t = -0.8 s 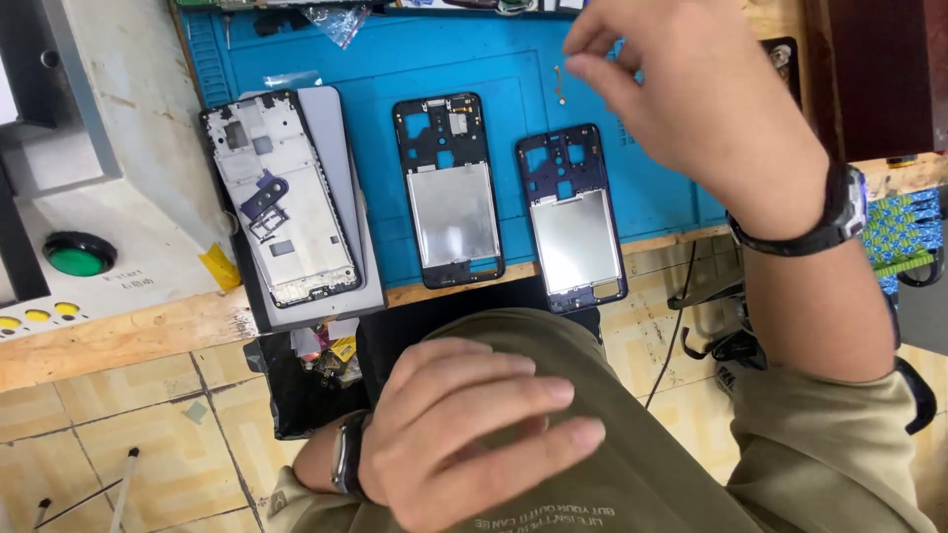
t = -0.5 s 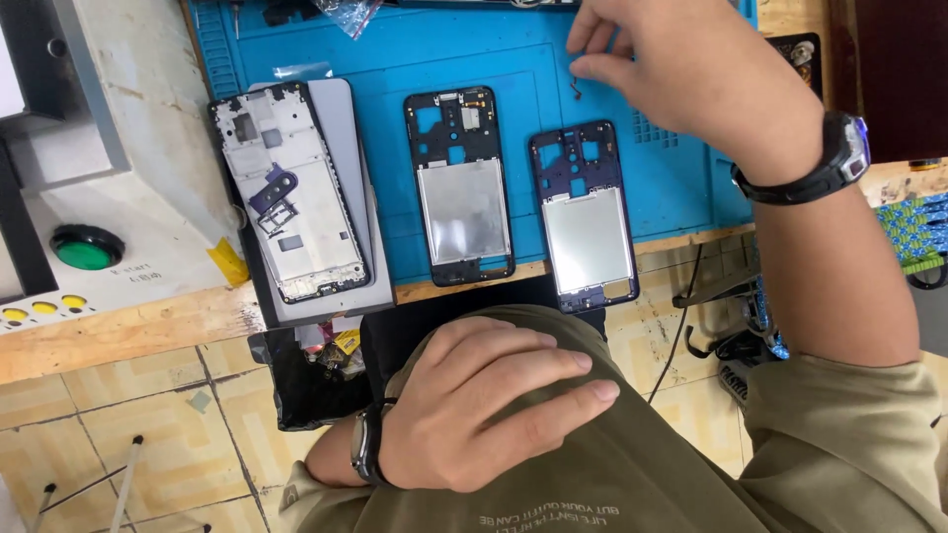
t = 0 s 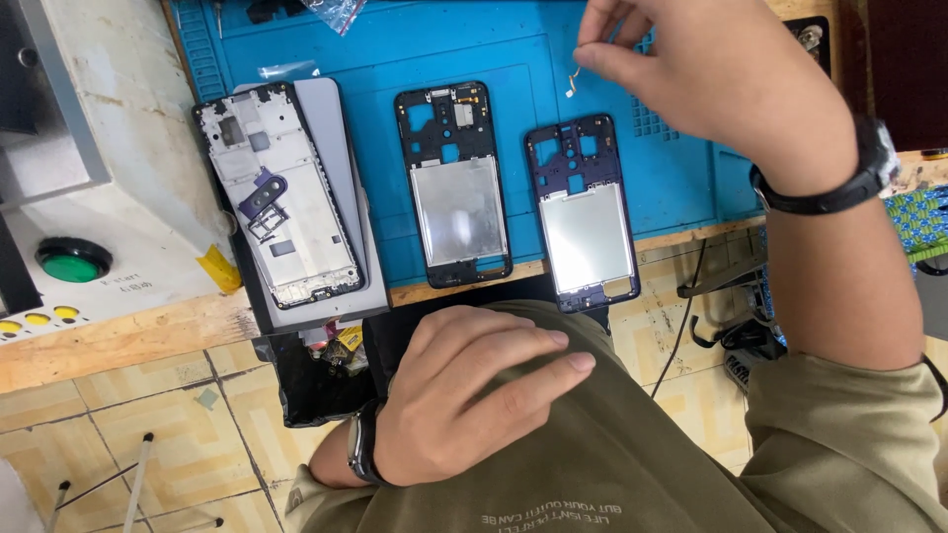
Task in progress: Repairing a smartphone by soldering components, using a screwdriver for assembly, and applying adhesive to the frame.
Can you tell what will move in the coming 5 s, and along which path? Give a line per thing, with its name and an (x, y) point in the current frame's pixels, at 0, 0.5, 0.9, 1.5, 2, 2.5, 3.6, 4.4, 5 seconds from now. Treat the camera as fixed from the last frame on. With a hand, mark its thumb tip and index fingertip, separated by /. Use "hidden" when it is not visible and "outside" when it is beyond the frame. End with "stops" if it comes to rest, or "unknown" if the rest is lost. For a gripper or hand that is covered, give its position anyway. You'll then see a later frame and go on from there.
small orange flex cable: (573, 80) (623, 300) (615, 292) (611, 271) (595, 227) (580, 206) (556, 132) stops
left hand: (559, 360)/(581, 356) (602, 298)/(577, 246) (610, 303)/(606, 284) (583, 262)/(584, 250) (588, 249)/(559, 236) (576, 230)/(548, 218) (538, 160)/(532, 131) (526, 163)/(548, 128) (543, 165)/(537, 135)
right hand: (586, 57)/(594, 50) (664, 242)/(671, 235) (634, 294)/(644, 281) (635, 285)/(659, 272) (621, 232)/(626, 224) (608, 226)/(597, 209) (573, 131)/(579, 129) (566, 121)/(574, 125) (568, 119)/(578, 125)

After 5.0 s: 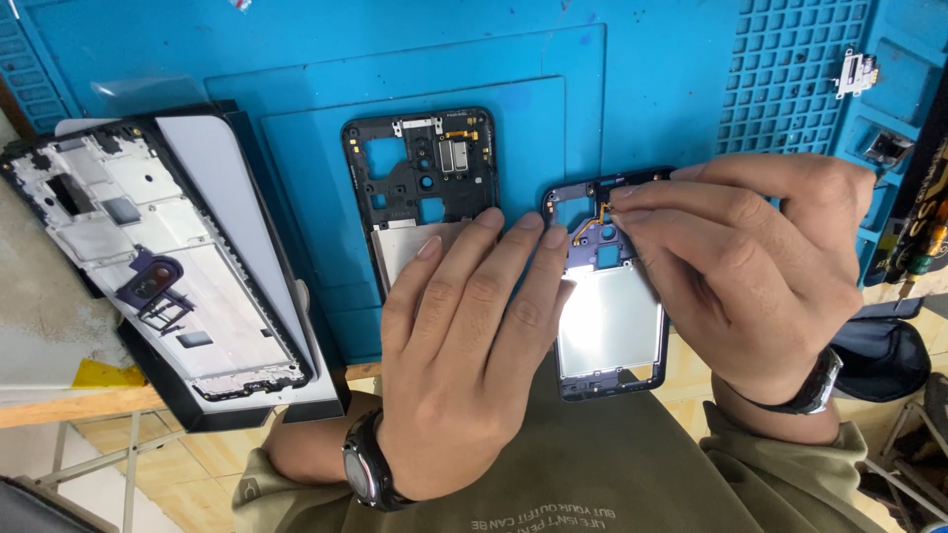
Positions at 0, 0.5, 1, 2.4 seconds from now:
right hand: (617, 211)/(631, 221) (621, 203)/(632, 220) (616, 212)/(626, 223) (606, 272)/(605, 249)

